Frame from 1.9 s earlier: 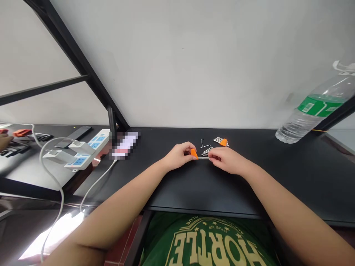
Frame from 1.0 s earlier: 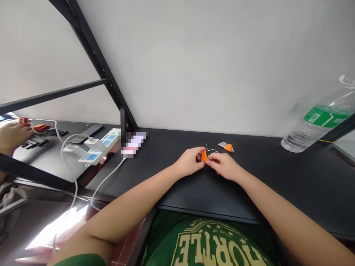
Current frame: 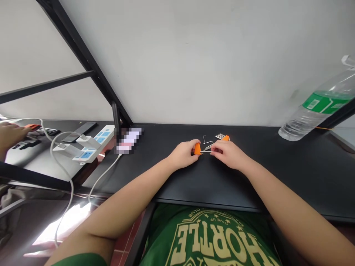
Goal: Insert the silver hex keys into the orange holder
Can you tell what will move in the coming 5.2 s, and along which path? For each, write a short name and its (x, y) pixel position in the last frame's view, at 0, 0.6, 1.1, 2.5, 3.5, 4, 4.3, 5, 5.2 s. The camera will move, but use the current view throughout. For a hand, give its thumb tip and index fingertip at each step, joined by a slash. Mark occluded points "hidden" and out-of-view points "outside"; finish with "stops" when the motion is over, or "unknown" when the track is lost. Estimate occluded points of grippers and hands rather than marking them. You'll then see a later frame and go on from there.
orange hex key holder: (197, 149) (198, 150) (201, 154) (199, 152) (202, 156) (199, 152) stops
left hand: (197, 156)/(201, 145) (198, 157)/(202, 146) (202, 160)/(205, 153) (201, 158)/(204, 149) (204, 162)/(206, 153) (202, 159)/(204, 149) stops
right hand: (213, 152)/(214, 154) (213, 150)/(213, 153) (210, 159)/(206, 156) (214, 152)/(216, 154) (211, 154)/(206, 153) (217, 146)/(212, 147) (216, 148)/(214, 150) (218, 151)/(218, 153) (215, 154)/(215, 156)

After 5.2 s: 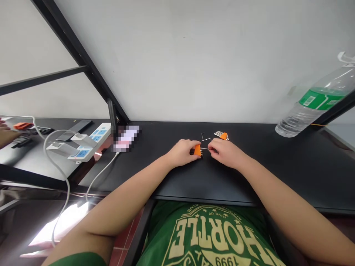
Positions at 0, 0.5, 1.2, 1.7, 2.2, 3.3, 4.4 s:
thin silver hex key: hidden hidden hidden (213, 148) (214, 147) (205, 149) (205, 150)
right hand: (213, 151)/(213, 154) (211, 150)/(208, 154) (210, 152)/(205, 154) (218, 147)/(215, 147) (220, 152)/(221, 153) (212, 150)/(212, 153) (211, 150)/(208, 154)

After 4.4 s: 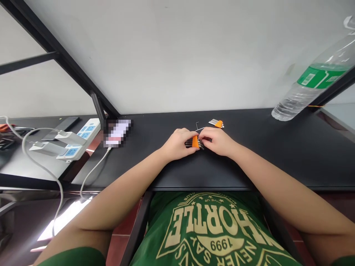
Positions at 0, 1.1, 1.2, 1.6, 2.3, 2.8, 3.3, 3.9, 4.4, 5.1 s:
small silver hex key: (200, 129) (200, 130) (201, 134) (205, 137) (199, 137) (198, 137) (198, 138) hidden hidden hidden
tiny silver hex key: (197, 125) (197, 125) (197, 125) (197, 125) (197, 125) (197, 125) (197, 125) (198, 125) (201, 136) (208, 144)
right hand: (205, 140)/(202, 143) (207, 132)/(204, 134) (209, 133)/(207, 136) (211, 142)/(211, 142) (205, 136)/(203, 140) (204, 137)/(202, 141) (205, 141)/(201, 140) (204, 133)/(198, 127) (206, 136)/(201, 137) (214, 147)/(215, 147)

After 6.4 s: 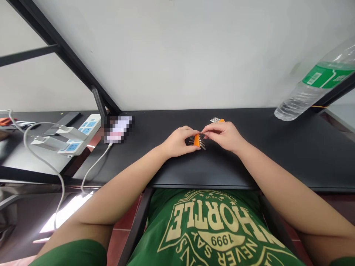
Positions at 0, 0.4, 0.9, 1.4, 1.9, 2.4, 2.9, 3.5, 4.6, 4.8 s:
orange hex key holder: (197, 140) (199, 144) (197, 143) (199, 143) (199, 144) (196, 138) (195, 137) (191, 137) (183, 127) (183, 127)
orange hex key holder: (221, 121) (221, 121) (221, 121) (221, 121) (221, 121) (221, 121) (221, 121) (221, 122) (202, 140) (200, 139)
bunch of silver hex keys: (215, 120) (215, 120) (215, 120) (215, 120) (215, 120) (215, 120) (215, 120) (215, 121) (205, 139) (204, 138)
left hand: (199, 148)/(202, 135) (200, 154)/(205, 141) (199, 152)/(203, 138) (201, 152)/(204, 138) (202, 152)/(204, 138) (199, 147)/(200, 133) (198, 145)/(198, 131) (194, 143)/(195, 132) (200, 142)/(203, 137) (198, 139)/(200, 138)
right hand: (208, 133)/(202, 135) (207, 139)/(201, 141) (202, 137)/(198, 138) (200, 138)/(204, 135) (200, 139)/(205, 136) (200, 138)/(204, 136) (200, 140)/(203, 136) (220, 124)/(223, 122) (205, 136)/(206, 135) (204, 135)/(204, 135)

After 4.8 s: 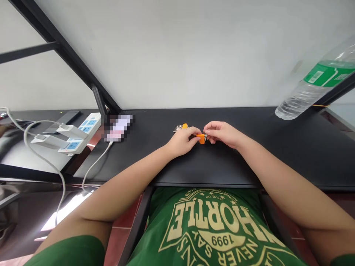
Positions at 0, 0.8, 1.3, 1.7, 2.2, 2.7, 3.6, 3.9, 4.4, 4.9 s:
orange hex key holder: (201, 138) (200, 137) (201, 136) (201, 135) (200, 134) (200, 133) (194, 132) stops
bunch of silver hex keys: (205, 137) (203, 137) (205, 136) (205, 135) (205, 132) (206, 132) (222, 129) (209, 136) (211, 138) (217, 138)
left hand: (199, 138)/(201, 137) (204, 147)/(203, 135) (205, 146)/(206, 132) (206, 145)/(206, 133) (206, 143)/(206, 133) (207, 141)/(203, 136) (200, 139)/(195, 137) (199, 139)/(194, 136) (198, 138)/(193, 134) (197, 138)/(195, 132)
right hand: (205, 134)/(205, 134) (204, 132)/(205, 138) (204, 133)/(206, 143) (204, 133)/(207, 143) (203, 134)/(208, 141) (206, 118)/(210, 137) (213, 119)/(229, 128) (208, 134)/(218, 140) (212, 129)/(222, 141) (225, 132)/(224, 133)

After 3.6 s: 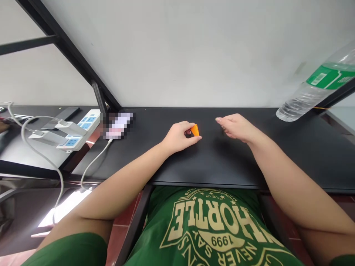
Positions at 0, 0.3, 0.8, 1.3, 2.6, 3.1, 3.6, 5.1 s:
bunch of silver hex keys: (224, 129) (210, 135) (212, 137) (218, 138) (218, 138) (218, 138) (218, 138) hidden
thick silver hex key: hidden hidden hidden hidden (208, 122) (203, 126) (199, 124) (200, 126)
silver hex key: hidden hidden hidden hidden hidden hidden (217, 132) (203, 129)
right hand: (214, 119)/(230, 128) (209, 134)/(219, 140) (213, 129)/(222, 141) (226, 132)/(225, 133) (208, 123)/(208, 123) (203, 126)/(206, 132) (219, 132)/(216, 131) (204, 129)/(206, 138)

